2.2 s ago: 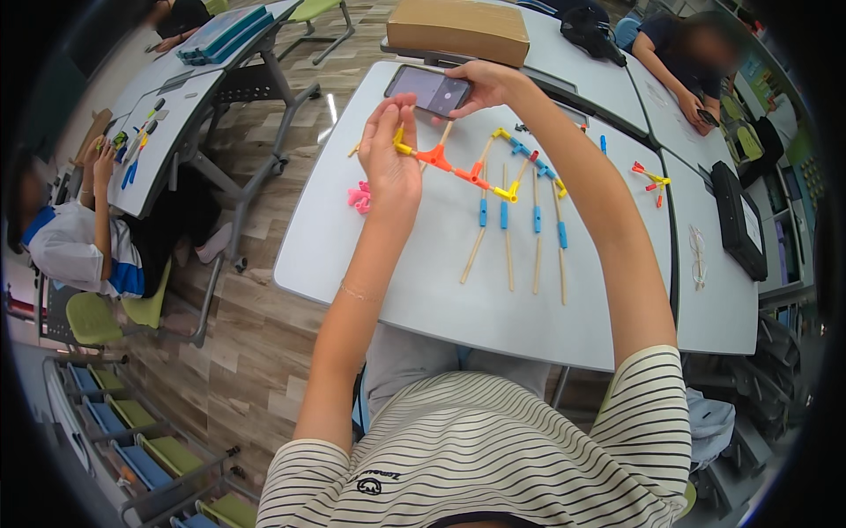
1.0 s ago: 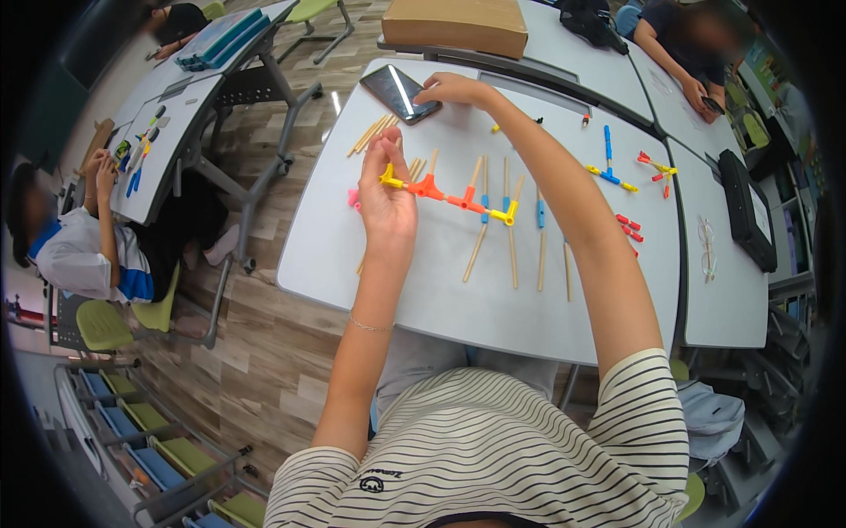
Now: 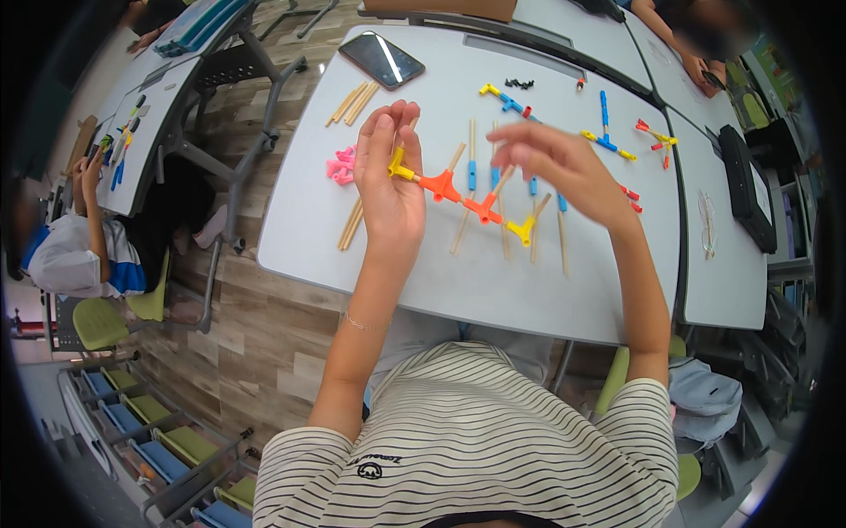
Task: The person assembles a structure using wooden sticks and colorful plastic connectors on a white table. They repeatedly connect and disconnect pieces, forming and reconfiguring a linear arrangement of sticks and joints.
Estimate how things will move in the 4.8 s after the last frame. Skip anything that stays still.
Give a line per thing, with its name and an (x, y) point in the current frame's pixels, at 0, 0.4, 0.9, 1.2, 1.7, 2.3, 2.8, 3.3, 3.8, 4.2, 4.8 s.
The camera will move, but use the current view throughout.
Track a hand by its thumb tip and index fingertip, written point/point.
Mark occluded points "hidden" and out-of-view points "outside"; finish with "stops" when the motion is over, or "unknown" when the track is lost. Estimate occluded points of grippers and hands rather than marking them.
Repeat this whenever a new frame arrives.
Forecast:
yellow corner connector with short sticks: (398, 168) (480, 226) (458, 286) (458, 286) (410, 218) (469, 229) (445, 258) (446, 274) (450, 274) stops
orange connector with short stick: (440, 186) (521, 247) (498, 290) (500, 284) (450, 248) (493, 262) (483, 280) (484, 282) (484, 280) (488, 279) (488, 274)
orange connector with short sticks: (484, 209) (556, 271) (538, 297) (543, 285) (492, 276) (523, 300) (521, 300) (518, 290) (519, 286) (522, 281) (523, 274)
yellow corner connector with short sticks: (524, 231) (589, 287) (574, 300) (582, 286) (527, 293) (539, 308) (547, 320) (552, 304) (556, 287) (559, 277) (554, 272)
left hand: (386, 119)/(392, 110) (474, 191)/(485, 170) (477, 296)/(472, 267) (477, 291)/(469, 277) (520, 303)/(522, 286) (446, 293)/(438, 254) (439, 270)/(434, 250) (443, 283)/(434, 252) (443, 283)/(442, 261) (447, 283)/(447, 269) (447, 282)/(448, 270)
right hand: (515, 151)/(491, 148) (557, 263)/(541, 244) (547, 285)/(529, 268) (567, 268)/(537, 234) (522, 318)/(510, 278) (530, 337)/(527, 328) (536, 323)/(527, 322) (539, 305)/(535, 291) (539, 302)/(538, 291) (539, 295)/(539, 288) (587, 240)/(585, 235)

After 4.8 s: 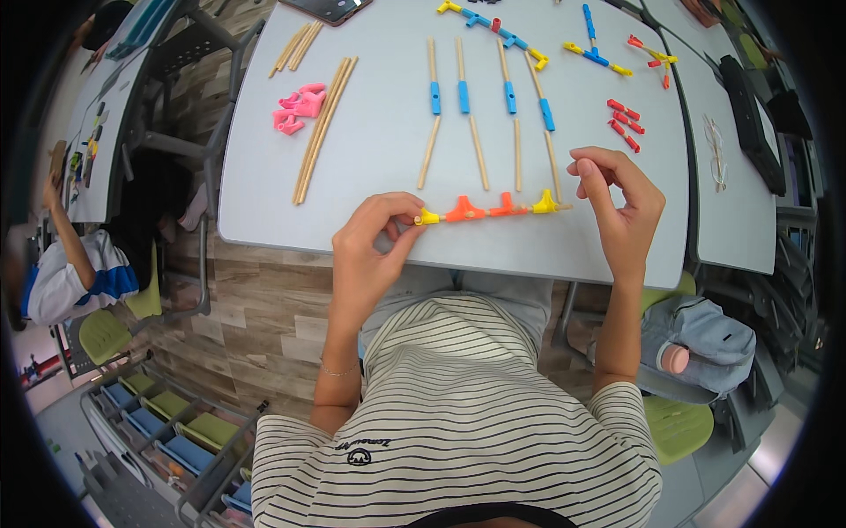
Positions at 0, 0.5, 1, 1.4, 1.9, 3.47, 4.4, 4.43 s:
yellow corner connector with short sticks: (426, 216) (429, 216) (437, 225) (446, 261) (441, 279) (440, 221) (448, 229) (448, 228)
orange connector with short stick: (464, 211) (468, 213) (471, 226) (471, 283) (460, 327) (446, 274) (435, 284) (439, 283)
orange connector with short sticks: (506, 207) (511, 214) (512, 230) (507, 317) (486, 390) (452, 315) (415, 318) (421, 319)
yellow corner connector with short sticks: (545, 203) (554, 223) (548, 238) (539, 346) (508, 448) (458, 346) (401, 347) (410, 349)
left hand: (418, 225)/(416, 211) (417, 228)/(415, 226) (428, 227)/(431, 219) (446, 232)/(457, 227) (438, 245)/(452, 267) (430, 213)/(446, 228) (443, 227)/(442, 238) (443, 223)/(445, 237)
right hand: (581, 163)/(578, 156) (527, 231)/(538, 212) (543, 252)/(548, 216) (461, 226)/(452, 215) (466, 240)/(469, 238) (485, 216)/(474, 213) (477, 244)/(483, 256) (478, 241)/(481, 251)

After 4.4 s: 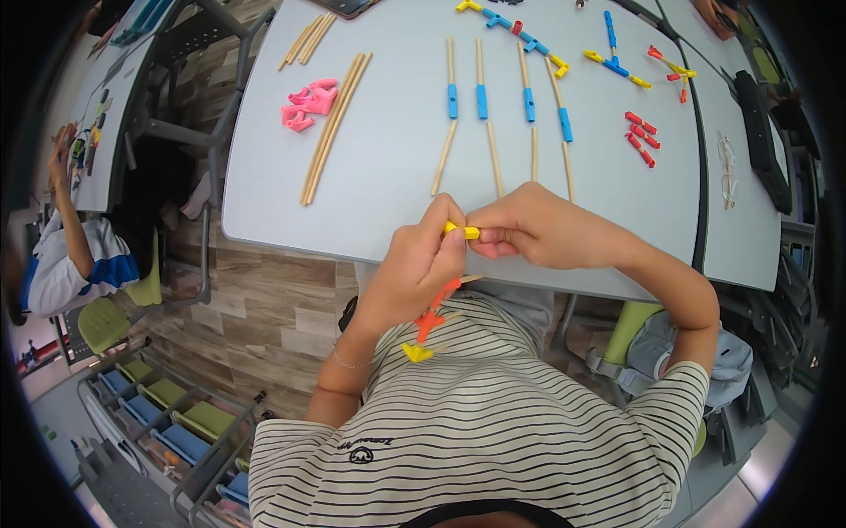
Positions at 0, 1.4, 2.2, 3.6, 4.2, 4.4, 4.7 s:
yellow corner connector with short sticks: (460, 232) (447, 192) (416, 211) (452, 227) stops
orange connector with short stick: (448, 288) (491, 220) (531, 197) (570, 142) (537, 163) (516, 193) (501, 199)
orange connector with short sticks: (428, 323) (534, 229) (575, 233) (580, 193) (561, 206) hidden hidden
yellow corner connector with short sticks: (416, 352) (554, 260) (605, 248) (583, 224) (583, 224) hidden hidden
left hand: (455, 228)/(456, 241) (445, 195)/(456, 192) (417, 216)/(421, 212) (453, 174)/(448, 148) (470, 196)/(463, 153) (511, 214)/(507, 177) (485, 215)/(481, 198)
right hand: (489, 246)/(491, 256) (495, 242)/(492, 216) (534, 213)/(532, 200) (580, 140)/(540, 127) (544, 176)/(509, 156) (512, 209)/(500, 175) (509, 211)/(488, 185)

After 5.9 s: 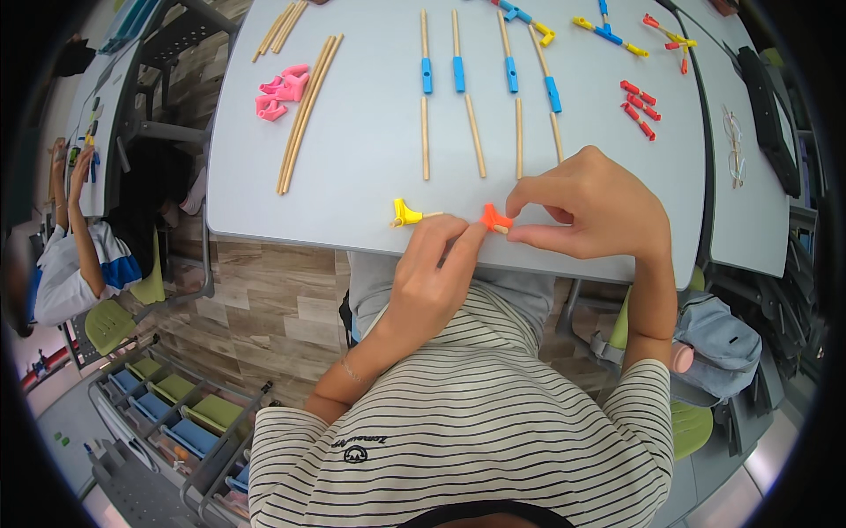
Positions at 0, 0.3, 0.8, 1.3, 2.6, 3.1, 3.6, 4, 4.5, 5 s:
orange connector with short stick: (496, 219) (487, 220) (478, 220) (480, 216) stops
orange connector with short sticks: hidden hidden hidden hidden (545, 277) (539, 296) (542, 261) (535, 218) stops
yellow corner connector with short sticks: hidden (608, 174) (602, 179) (620, 268) hidden hidden hidden hidden hidden hidden
left hand: (472, 244)/(480, 230) (409, 245)/(378, 222) (418, 226)/(408, 200) (520, 341)/(521, 298) (504, 288)/(514, 267) (526, 307)/(533, 284) (527, 272)/(538, 253) (471, 260)/(477, 238) (481, 223)/(480, 207) (472, 248)/(471, 226)
right hand: (520, 236)/(522, 215) (505, 233)/(516, 215) (496, 231)/(505, 212) (501, 294)/(497, 229) (538, 302)/(558, 270) (543, 306)/(557, 276) (554, 281)/(564, 257) (550, 229)/(557, 219) (546, 241)/(556, 219) (554, 235)/(560, 222)

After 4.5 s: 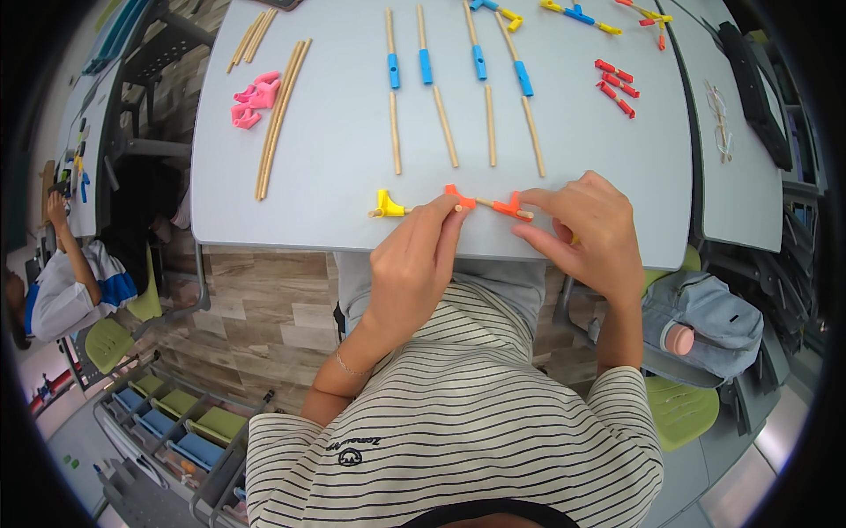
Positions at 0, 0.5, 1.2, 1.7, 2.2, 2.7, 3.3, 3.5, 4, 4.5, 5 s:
orange connector with short sticks: (510, 206) (514, 207) (514, 204) (513, 200) (514, 200) (539, 199) (527, 267) (518, 244) (512, 208) (515, 198) (510, 199)
yellow corner connector with short sticks: hidden hidden (576, 230) (572, 225) (568, 221) (595, 229) (588, 257) (585, 251) (568, 226) (577, 224) (570, 224)
left hand: (456, 213)/(453, 197) (448, 239)/(445, 217) (374, 221)/(359, 201) (381, 218)/(367, 196) (461, 237)/(452, 202) (455, 228)/(451, 197) (489, 261)/(497, 234) (488, 257)/(491, 226) (470, 271)/(473, 245) (456, 224)/(450, 196) (452, 213)/(454, 194)
right hand: (524, 227)/(533, 204) (533, 220)/(537, 206) (533, 219)/(538, 202) (533, 215)/(535, 198) (537, 215)/(538, 199) (554, 214)/(557, 196) (544, 259)/(531, 255) (538, 247)/(532, 238) (531, 217)/(536, 205) (538, 209)/(542, 199) (532, 212)/(538, 198)

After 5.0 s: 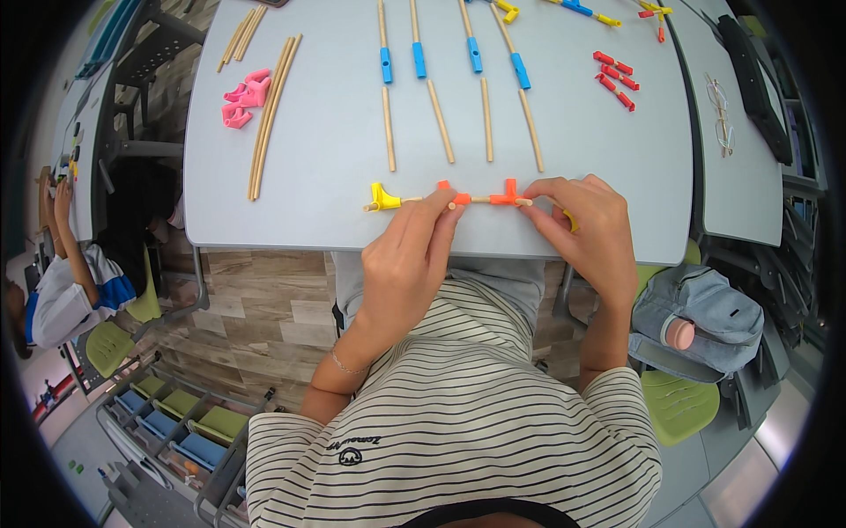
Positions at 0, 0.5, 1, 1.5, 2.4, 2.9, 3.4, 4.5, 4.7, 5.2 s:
yellow corner connector with short sticks: (570, 220) (549, 315) (529, 284) (508, 253) (554, 205) (556, 194) (558, 195) stops
left hand: (449, 210)/(450, 191) (512, 328)/(503, 292) (506, 322)/(506, 294) (492, 248)/(509, 238) (377, 258)/(343, 231) (491, 258)/(485, 230) (509, 214)/(513, 192) (452, 213)/(448, 194) (447, 214)/(443, 198) (412, 234)/(403, 216)
right hand: (531, 208)/(537, 194) (538, 323)/(510, 246) (488, 316)/(479, 253) (526, 276)/(540, 236) (568, 204)/(568, 195) (569, 198)/(570, 185) (567, 200)/(571, 188) (564, 205)/(577, 188) (563, 208)/(576, 190) (587, 238)/(622, 207)

